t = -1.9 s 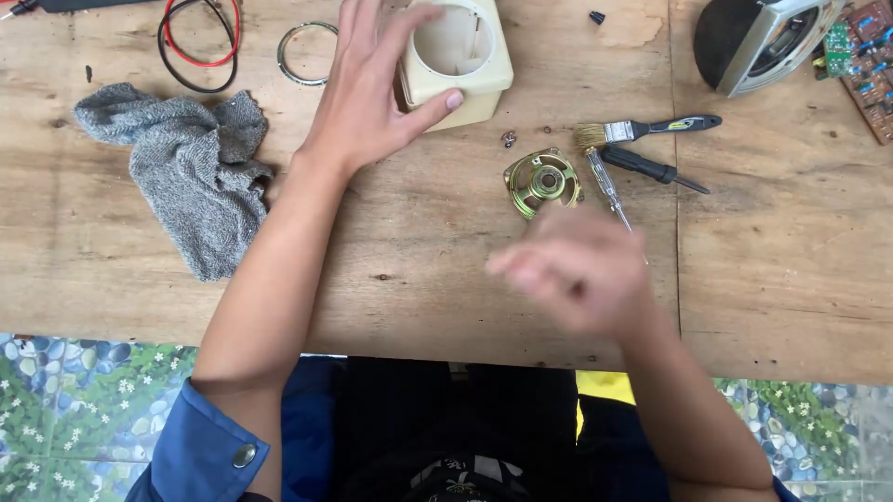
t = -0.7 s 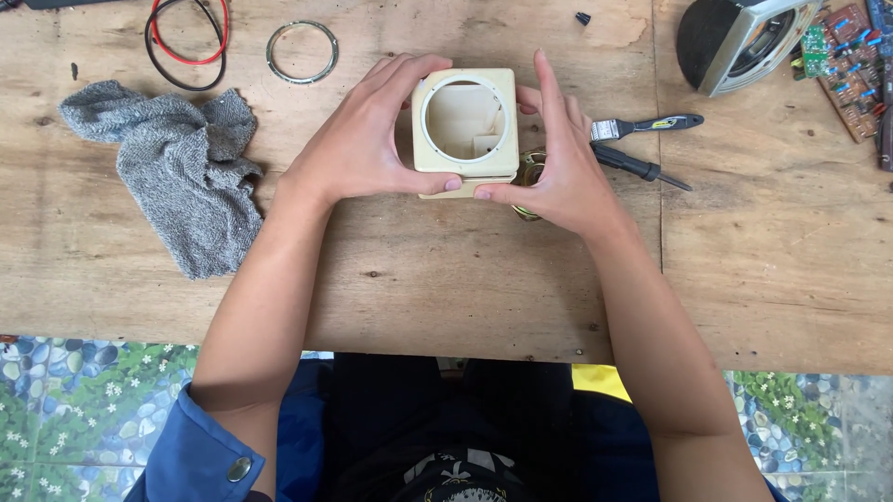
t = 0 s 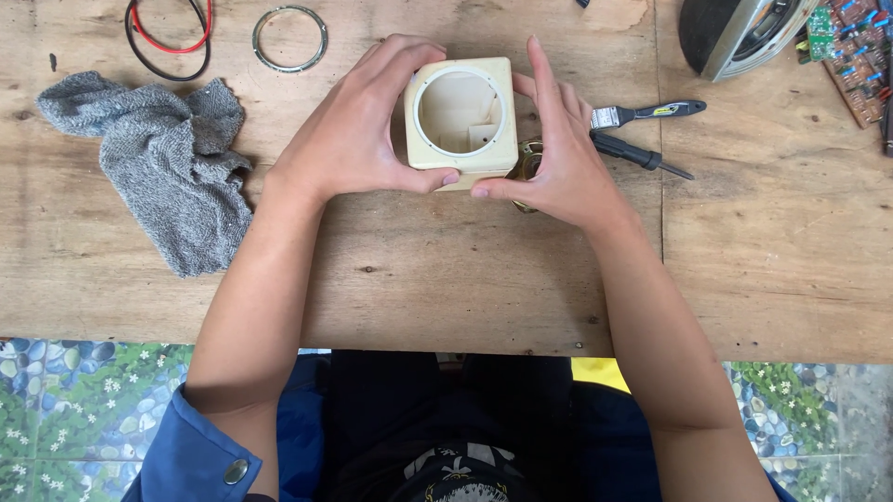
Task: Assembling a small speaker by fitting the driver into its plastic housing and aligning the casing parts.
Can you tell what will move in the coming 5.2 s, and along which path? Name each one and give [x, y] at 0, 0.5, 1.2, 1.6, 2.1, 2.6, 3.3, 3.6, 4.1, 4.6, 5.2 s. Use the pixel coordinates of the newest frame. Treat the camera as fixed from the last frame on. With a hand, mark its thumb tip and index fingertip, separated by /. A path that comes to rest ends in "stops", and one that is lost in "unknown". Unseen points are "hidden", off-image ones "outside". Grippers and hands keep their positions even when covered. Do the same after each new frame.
cream front panel with round opening: [460, 112] [457, 114] [459, 103] [453, 105] [455, 107] [420, 79] [467, 81] [490, 95] [457, 116] [450, 110] [449, 113]
left hand: [455, 179]/[445, 64] [459, 186]/[439, 56] [487, 156]/[435, 16] [486, 157]/[432, 15] [482, 158]/[432, 20] [417, 110]/[408, 37] [477, 163]/[428, 13] [436, 145]/[432, 34] [436, 187]/[428, 45] [440, 180]/[419, 49] [447, 186]/[422, 65]
right hand: [467, 196]/[536, 43] [486, 164]/[488, 65] [506, 149]/[499, 59] [502, 157]/[496, 63] [498, 158]/[492, 69] [524, 155]/[528, 57] [470, 221]/[533, 51] [487, 174]/[532, 59] [478, 185]/[521, 39] [471, 170]/[511, 40] [471, 172]/[506, 45]

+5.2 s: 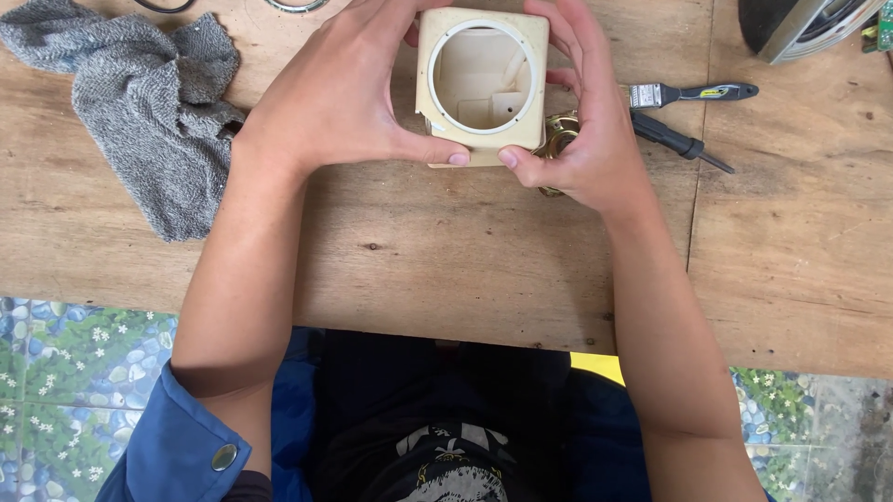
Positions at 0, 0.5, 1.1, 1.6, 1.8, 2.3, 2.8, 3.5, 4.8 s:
cream front panel with round opening: [481, 78] [485, 78] [506, 23] [559, 47] [499, 89] [479, 78] [481, 77] [478, 65] [479, 78]
left hand: [471, 164]/[455, 16] [478, 163]/[444, 10] [530, 117]/outside [527, 185]/[465, 53] [495, 179]/outside [493, 170]/outside [475, 166]/outside [454, 145]/[430, 8] [478, 166]/[447, 25]
right hand: [499, 150]/outside [511, 147]/[564, 0] [552, 103]/outside [561, 130]/outside [515, 174]/outside [501, 153]/outside [498, 143]/outside [501, 130]/outside [484, 163]/outside

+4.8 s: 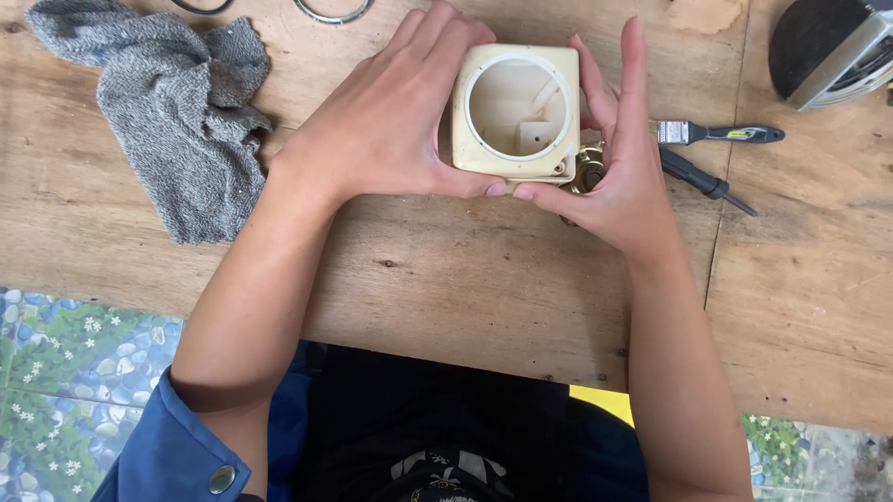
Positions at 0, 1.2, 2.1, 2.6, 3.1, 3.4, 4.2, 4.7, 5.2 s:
cream front panel with round opening: [516, 109] [517, 114] [513, 113] [519, 93] [522, 103] [519, 95] [519, 70] [521, 107] [527, 102]
cream plastic speaker housing box: [512, 132] [512, 134] [509, 134] [520, 137] [534, 147] [530, 146] [529, 153] [533, 150] [538, 149]
left hand: [508, 195]/[489, 54] [491, 224]/[492, 51] [479, 204]/[491, 29] [477, 182]/[501, 37] [465, 202]/[516, 35] [454, 168]/[513, 42] [450, 138]/[512, 53] [470, 186]/[517, 59] [472, 180]/[520, 56]
right hand: [512, 191]/[641, 28] [513, 189]/[647, 26] [512, 184]/[566, 53] [518, 230]/[626, 37] [519, 230]/[635, 90] [518, 230]/[637, 88] [524, 232]/[646, 90] [525, 235]/[645, 94] [536, 238]/[653, 92]

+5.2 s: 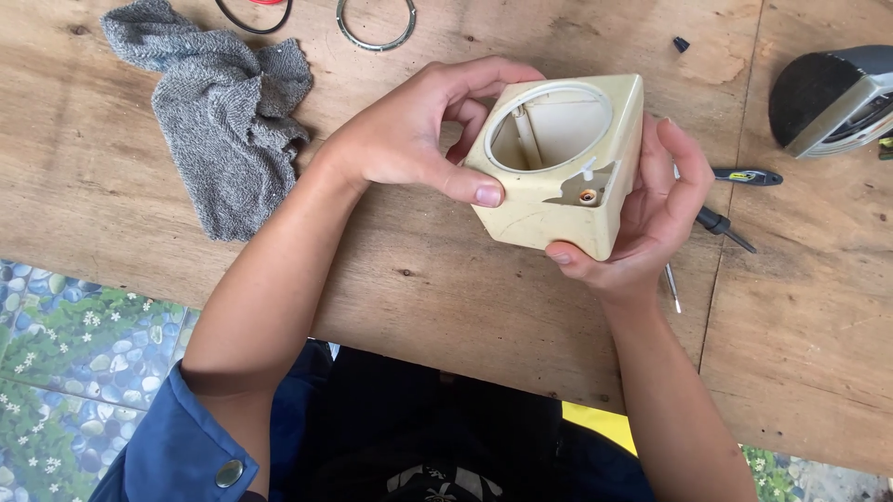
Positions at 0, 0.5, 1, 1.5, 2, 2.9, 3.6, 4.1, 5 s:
cream front panel with round opening: [553, 132] [552, 127] [547, 165] [539, 169] [540, 167] [540, 165] [537, 164] [512, 131] [512, 131]
cream plastic speaker housing box: [558, 174] [555, 162] [544, 183] [536, 187] [530, 186] [534, 182] [532, 181] [510, 151] [511, 150]
brass-colored speaker driver: [604, 211] [604, 211] [604, 211] [604, 211] [604, 211] [604, 211] [603, 216] [582, 224] [593, 223]
left hand: [499, 197]/[547, 93] [515, 215]/[545, 87] [512, 242]/[545, 101] [513, 252]/[536, 113] [514, 252]/[525, 117] [504, 244]/[520, 125] [503, 241]/[517, 124] [483, 208]/[490, 83] [487, 210]/[491, 85]
right hand: [553, 254]/[665, 132] [556, 230]/[660, 112] [541, 223]/[637, 92] [521, 222]/[582, 118] [525, 230]/[582, 116] [712, 194]/[691, 87] [571, 243]/[584, 195] [541, 272]/[559, 190] [555, 244]/[607, 186]

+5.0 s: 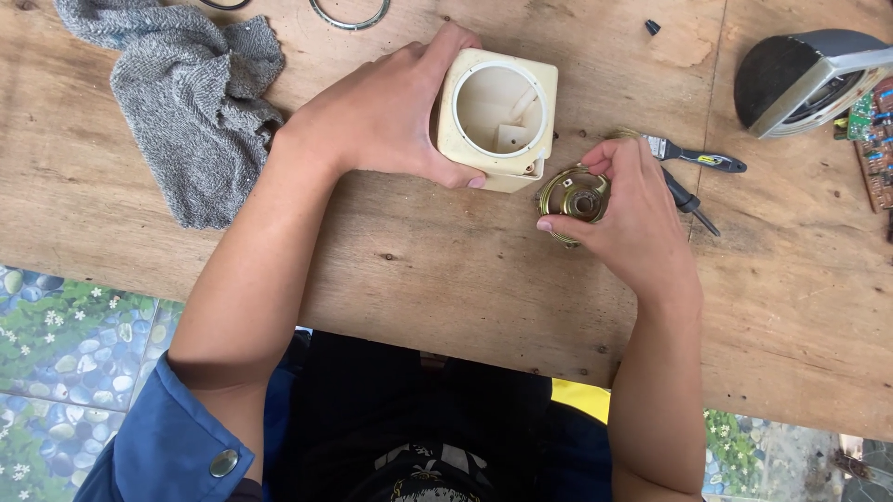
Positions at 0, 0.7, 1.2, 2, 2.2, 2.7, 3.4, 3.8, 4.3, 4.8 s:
cream front panel with round opening: [498, 113] [510, 127] [518, 139] [523, 151] [526, 151] [523, 150] [522, 149] [523, 150] [526, 151] [534, 146]
cream plastic speaker housing box: [497, 132] [507, 148] [510, 159] [506, 168] [505, 168] [504, 170] [508, 170] [509, 171] [511, 170] [520, 169]
brass-colored speaker driver: [576, 204] [612, 145] [519, 146] [522, 154] [521, 153] [518, 148] [517, 149] [521, 150] [531, 153] [532, 146]
left hand: [475, 193]/[476, 66] [486, 207]/[493, 81] [498, 216]/[499, 96] [498, 224]/[505, 104] [496, 223]/[507, 103] [497, 224]/[508, 105] [500, 226]/[507, 105] [503, 224]/[506, 107] [511, 225]/[506, 106] [528, 224]/[517, 95]
right hand: [540, 226]/[589, 167] [611, 157]/[658, 112] [536, 186]/[513, 179] [526, 192]/[519, 188] [524, 191]/[517, 189] [525, 204]/[521, 171] [554, 181]/[591, 102] [518, 203]/[529, 175] [548, 188]/[555, 186] [540, 200]/[526, 183]

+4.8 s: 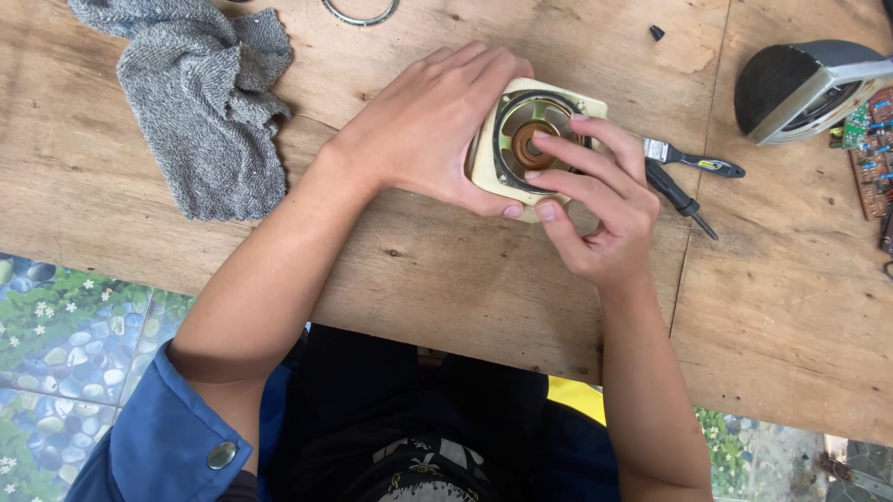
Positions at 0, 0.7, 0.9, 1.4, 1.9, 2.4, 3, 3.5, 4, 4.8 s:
cream front panel with round opening: [540, 142] [554, 113] [555, 111] [561, 117] [564, 127] [562, 131] [562, 127] [562, 93] [596, 125] [595, 148]
cream plastic speaker housing box: [527, 163] [519, 186] stops
brass-colored speaker driver: [540, 141] [553, 114] [553, 113] [560, 118] [567, 129] [566, 133] [571, 137] [655, 129] [624, 133] [591, 148]
left hand: [532, 219]/[524, 91] [558, 202]/[533, 41] [558, 192]/[534, 38] [553, 195]/[545, 42] [529, 200]/[558, 45] [530, 197]/[559, 42] [529, 204]/[560, 38] [539, 182]/[545, 2] [564, 216]/[592, 14] [554, 231]/[602, 51]
right hand: [545, 195]/[531, 178] [550, 172]/[550, 164] [544, 170]/[537, 162] [540, 187]/[545, 139] [541, 187]/[547, 159] [533, 190]/[542, 168] [525, 194]/[557, 160] [705, 174]/[685, 146] [692, 147]/[674, 132] [776, 223]/[651, 100]

